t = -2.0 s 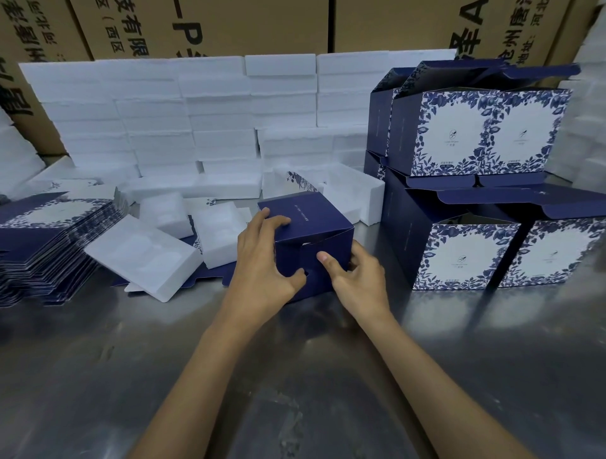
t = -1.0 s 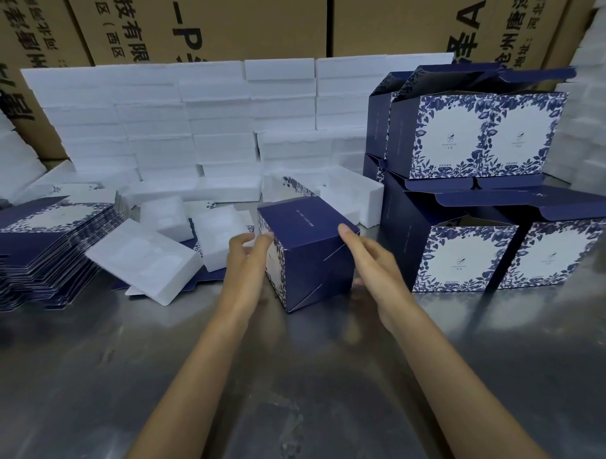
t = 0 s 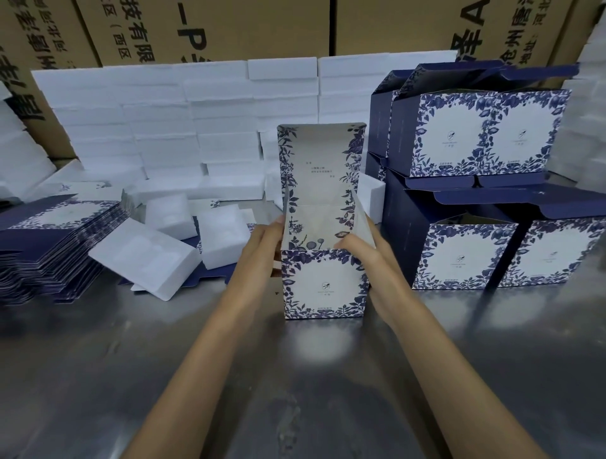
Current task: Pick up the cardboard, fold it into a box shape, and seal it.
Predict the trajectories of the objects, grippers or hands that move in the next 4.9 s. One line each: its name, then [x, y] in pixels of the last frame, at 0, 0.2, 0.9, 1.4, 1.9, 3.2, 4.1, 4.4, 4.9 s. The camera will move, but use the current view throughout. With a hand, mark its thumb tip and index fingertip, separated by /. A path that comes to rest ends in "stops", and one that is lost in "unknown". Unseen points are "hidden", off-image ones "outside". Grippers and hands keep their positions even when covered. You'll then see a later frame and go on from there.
navy floral cardboard box: [324, 273] [323, 272] [323, 273] [325, 273] [326, 279] [329, 283] [332, 286] stops
left hand: [284, 216]/[293, 233] [284, 195]/[286, 219] [288, 211]/[273, 235] [286, 213]/[278, 229] [290, 222]/[288, 212] [289, 224]/[294, 224] [295, 216]/[291, 203] [302, 218]/[298, 222] [329, 279]/[332, 272]
right hand: [333, 245]/[343, 207] [335, 246]/[343, 205] [340, 247]/[342, 209] [342, 244]/[344, 207] [347, 236]/[365, 262] [352, 219]/[346, 228] [332, 207]/[335, 207] [327, 223]/[340, 228] [337, 285]/[335, 269]

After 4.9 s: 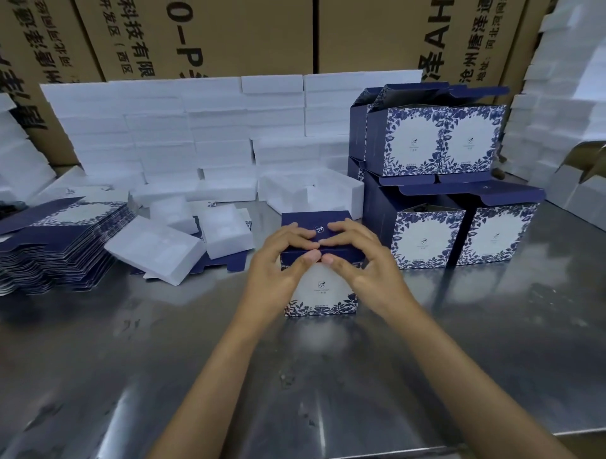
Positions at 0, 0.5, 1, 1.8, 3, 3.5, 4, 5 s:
navy floral cardboard box: [320, 267] [328, 262] [355, 178] [490, 157] [475, 160] stops
navy floral cardboard box: [208, 262] [208, 262] [208, 262] [208, 262] [208, 262] [218, 240] [220, 229] [313, 164]
white foam insert: [155, 249] [155, 249] [155, 249] [155, 249] [155, 249] [169, 259] stops
white foam insert: [225, 229] [225, 229] [225, 229] [225, 229] [225, 229] [225, 229] [225, 209] [255, 209]
left hand: [317, 254]/[319, 247] [306, 255]/[311, 237] [331, 171]/[339, 148] [491, 163]/[487, 113] [247, 259]/[219, 251] [235, 257]/[235, 247] [244, 250]/[247, 244] [274, 224]/[241, 216]
right hand: [323, 260]/[321, 246] [346, 253]/[346, 228] [390, 170]/[406, 132] [525, 141]/[521, 135] [287, 271]/[281, 248] [264, 251]/[270, 256] [260, 247]/[261, 236] [355, 207]/[362, 189]

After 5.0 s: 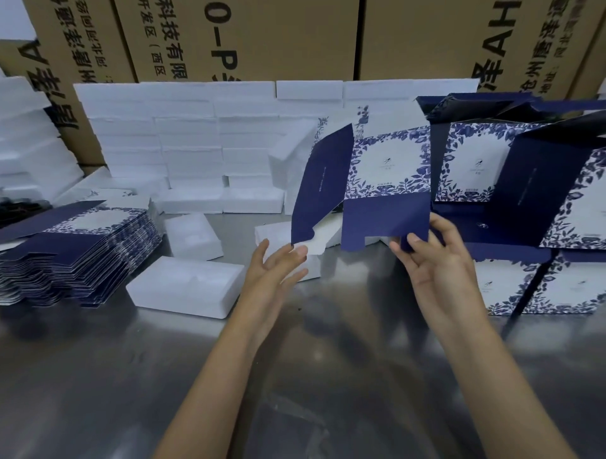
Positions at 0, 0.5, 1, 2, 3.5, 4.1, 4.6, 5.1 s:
navy floral cardboard box: [360, 185] [330, 189] [369, 229] [329, 284] [365, 253] [355, 253] [342, 250] [360, 254]
white foam insert: [291, 156] [270, 187] [249, 218] stops
left hand: [308, 253]/[268, 236] [294, 262]/[263, 211] [295, 285]/[328, 243] [273, 249]/[279, 249] [354, 316]/[338, 232] [337, 312]/[332, 232] [334, 279]/[331, 229] [352, 285]/[351, 242]
right hand: [408, 238]/[420, 218] [385, 262]/[388, 229] [391, 245]/[378, 238] [385, 271]/[369, 267] [419, 239]/[395, 239] [407, 236]/[370, 242] [367, 293]/[368, 245] [372, 296]/[382, 253]

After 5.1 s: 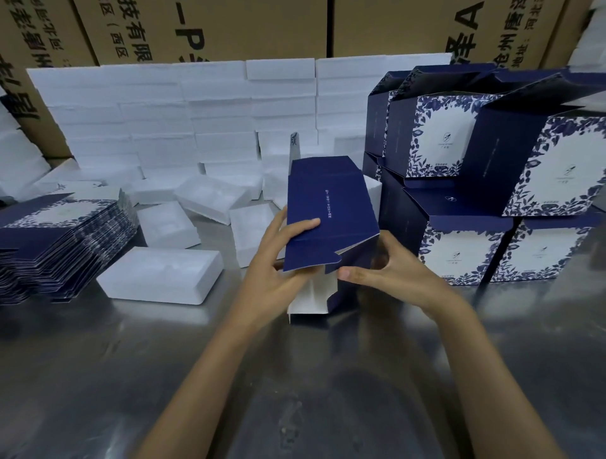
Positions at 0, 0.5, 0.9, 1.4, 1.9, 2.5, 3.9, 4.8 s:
navy floral cardboard box: [329, 232] [322, 237] [322, 238] [299, 231] [288, 235] [309, 237] [310, 237] [321, 214]
left hand: [321, 263]/[319, 220] [325, 262]/[319, 227] [327, 264]/[317, 226] [293, 235]/[287, 212] [280, 226]/[278, 213] [306, 284]/[305, 223] [303, 246]/[312, 230] [311, 264]/[302, 242]
right hand: [341, 272]/[354, 231] [333, 271]/[370, 281] [342, 285]/[367, 297] [331, 262]/[363, 279] [324, 244]/[347, 263] [313, 253]/[330, 204] [319, 249]/[317, 226] [351, 227]/[343, 188]

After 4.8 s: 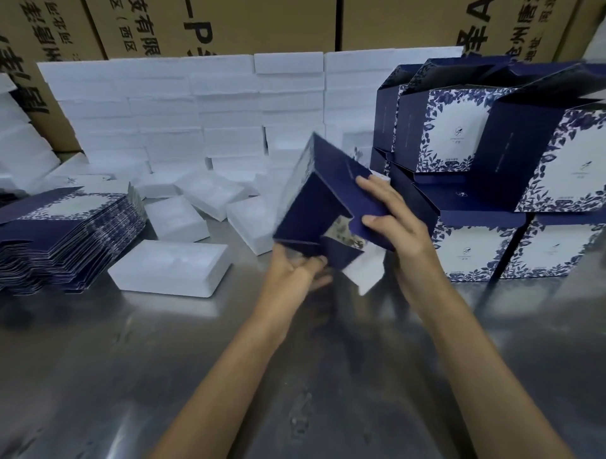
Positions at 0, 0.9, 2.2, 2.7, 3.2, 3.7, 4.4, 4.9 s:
navy floral cardboard box: [331, 208] [331, 232] [333, 229] [335, 229] [342, 231] [337, 220] [343, 262] [344, 263]
left hand: [320, 259]/[311, 236] [326, 240]/[329, 228] [335, 269]/[331, 251] [333, 265]/[297, 207] [324, 274]/[305, 223] [293, 236]/[285, 222] [307, 225]/[308, 217] [304, 217]/[298, 234]
right hand: [363, 221]/[355, 182] [333, 246]/[335, 231] [382, 245]/[369, 210] [337, 264]/[356, 219] [347, 245]/[365, 220] [370, 230]/[357, 225] [346, 228]/[360, 211] [346, 232]/[364, 196]

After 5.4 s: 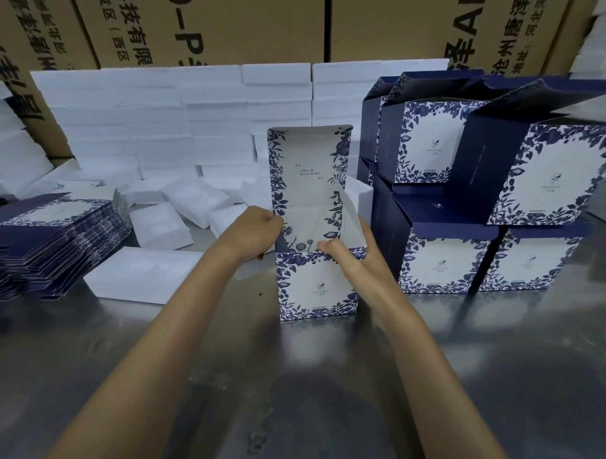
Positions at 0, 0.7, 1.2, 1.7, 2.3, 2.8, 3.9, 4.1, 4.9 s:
navy floral cardboard box: [317, 274] [314, 274] [314, 284] [315, 284] [316, 285] [319, 286] stops
left hand: [276, 219]/[272, 239] [279, 215]/[279, 212] [284, 227]/[286, 217] [283, 234]/[288, 219] [282, 238]/[289, 222] [283, 227]/[278, 216] [305, 212]/[307, 222] [297, 212]/[304, 221] [302, 213]/[305, 212]
right hand: [316, 243]/[340, 207] [357, 207]/[339, 220] [338, 220]/[346, 260] [339, 230]/[350, 251] [338, 219]/[357, 239] [340, 211]/[355, 229] [314, 215]/[321, 229] [322, 213]/[323, 226] [320, 214]/[329, 222]

